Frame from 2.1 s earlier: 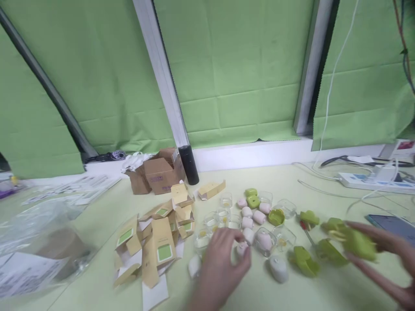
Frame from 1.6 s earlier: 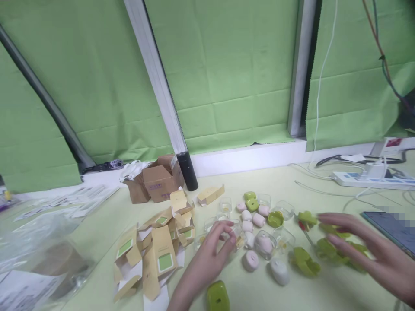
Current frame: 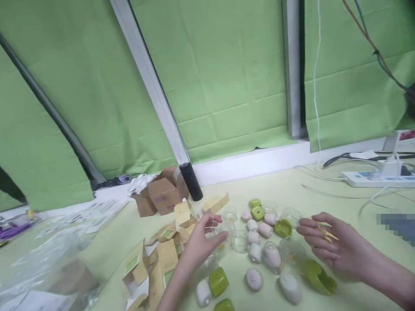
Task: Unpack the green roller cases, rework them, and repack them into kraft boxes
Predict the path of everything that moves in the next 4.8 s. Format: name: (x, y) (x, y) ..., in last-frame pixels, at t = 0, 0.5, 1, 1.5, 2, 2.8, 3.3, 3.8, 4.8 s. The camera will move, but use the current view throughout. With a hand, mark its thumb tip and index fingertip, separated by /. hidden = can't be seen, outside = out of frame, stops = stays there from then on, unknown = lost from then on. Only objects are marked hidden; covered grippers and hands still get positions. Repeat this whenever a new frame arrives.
bunch of small yellow loops: (328, 233) (314, 251) (313, 279) (307, 252) (306, 269) (316, 272) hidden hidden hidden
green roller case: (218, 281) (218, 281) (228, 252) (269, 246) (277, 261) (279, 278) (276, 287) (228, 262) (228, 262)
green roller case: (224, 306) (224, 306) (224, 306) (224, 306) (224, 306) (224, 306) (226, 306) (228, 307) (273, 262)
left hand: (224, 226)/(220, 220) (221, 224)/(218, 219) (234, 254)/(232, 246) (266, 248)/(272, 244) (279, 268)/(282, 259) (285, 279)/(280, 281) (251, 302)/(257, 290) outside/(227, 282) (264, 256)/(273, 256)
right hand: (307, 221)/(321, 226) (291, 238)/(286, 227) (282, 255)/(290, 267) (278, 249)/(281, 253) (279, 261)/(282, 273) (287, 310)/(273, 256) (279, 304)/(265, 268) (233, 250)/(231, 236) (278, 262)/(283, 274)

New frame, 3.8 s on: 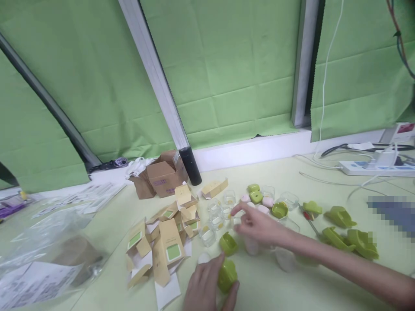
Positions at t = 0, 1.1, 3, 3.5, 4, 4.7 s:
green roller case: (227, 276) (273, 235) hidden (233, 256) stops
green roller case: (254, 189) (254, 189) (254, 189) (254, 189) (246, 183) (242, 219)
green roller case: hidden hidden (307, 247) (301, 240) stops
left hand: (231, 281)/(226, 256) (263, 233)/(270, 234) unknown
right hand: (234, 228)/(231, 216) (276, 238)/(280, 248) (315, 257)/(309, 238) (270, 195)/(272, 194) (242, 183)/(246, 187) (295, 211)/(286, 201)

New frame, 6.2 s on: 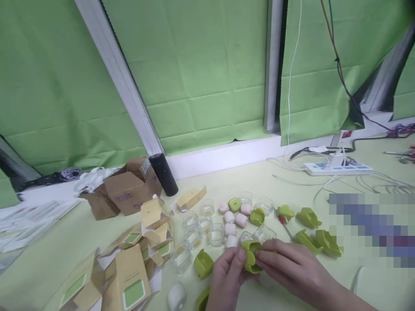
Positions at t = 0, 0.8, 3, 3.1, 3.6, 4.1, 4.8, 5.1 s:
green roller case: (252, 257) (263, 262) (237, 299) stops
green roller case: (235, 205) (235, 205) (223, 235) (222, 237) (225, 235) (251, 246) (256, 253) (258, 263)
left hand: (243, 249)/(252, 258) (260, 266)/(268, 269) (212, 237)/(236, 236) (209, 237)/(232, 235) (229, 246)/(224, 226) (253, 264)/(240, 232) (263, 270)/(261, 247) (255, 263)/(255, 263)
right hand: (266, 262)/(258, 260) (268, 263)/(270, 277) (266, 227)/(252, 213) (270, 216)/(260, 211) (264, 225)/(261, 233) (255, 243)/(252, 248) (262, 249)/(264, 261) (260, 258)/(265, 270)

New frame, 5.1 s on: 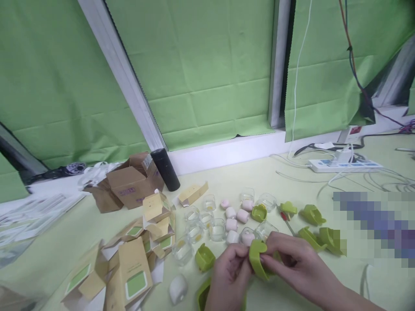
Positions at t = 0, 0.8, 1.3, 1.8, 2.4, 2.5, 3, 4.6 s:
bunch of small yellow loops: hidden hidden hidden hidden hidden (261, 238) (282, 229) hidden
green roller case: (259, 259) (251, 213) (231, 196) stops
green roller case: (259, 213) (259, 213) (259, 213) (254, 222) (237, 244) (228, 251) (230, 255) (263, 255)
left hand: (256, 260)/(256, 260) (239, 246)/(236, 243) (221, 237)/(220, 232) (232, 237)/(232, 228) (230, 240)/(234, 227) (226, 245)/(229, 228) (228, 257)/(232, 239) unknown
right hand: (262, 254)/(266, 266) (244, 224)/(239, 202) (237, 199)/(236, 194) (247, 219)/(251, 224) (245, 251)/(241, 243) (253, 243)/(243, 225) (274, 218)/(265, 212) (261, 252)/(262, 263)

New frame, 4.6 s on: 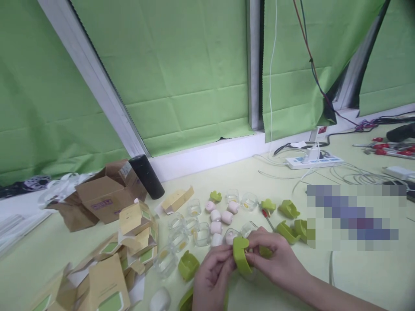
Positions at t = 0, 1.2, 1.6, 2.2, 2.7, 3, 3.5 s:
green roller case: (242, 256) hidden outside outside stops
pale pink roller: (226, 218) (225, 220) (227, 209) outside outside outside outside
right hand: (239, 254)/(241, 264) (227, 223)/(227, 221) (224, 217)/(225, 210) outside outside outside outside

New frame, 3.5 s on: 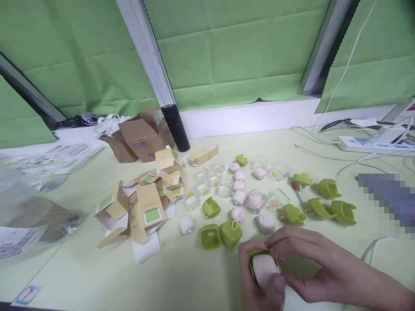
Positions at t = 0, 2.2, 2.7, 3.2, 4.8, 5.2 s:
pale pink roller: (237, 214) (237, 214) (260, 229) (256, 261) (256, 276) (252, 274)
green roller case: (210, 237) hidden (242, 245) (246, 255) (252, 278) (251, 275)
green roller case: (265, 267) (284, 169) stops
pale pink roller: (265, 269) (285, 168) stops
right hand: (286, 270)/(274, 265) (252, 208)/(234, 202) (262, 242)/(252, 220) (255, 268)/(240, 258) (272, 292)/(261, 281) (270, 281)/(262, 276)

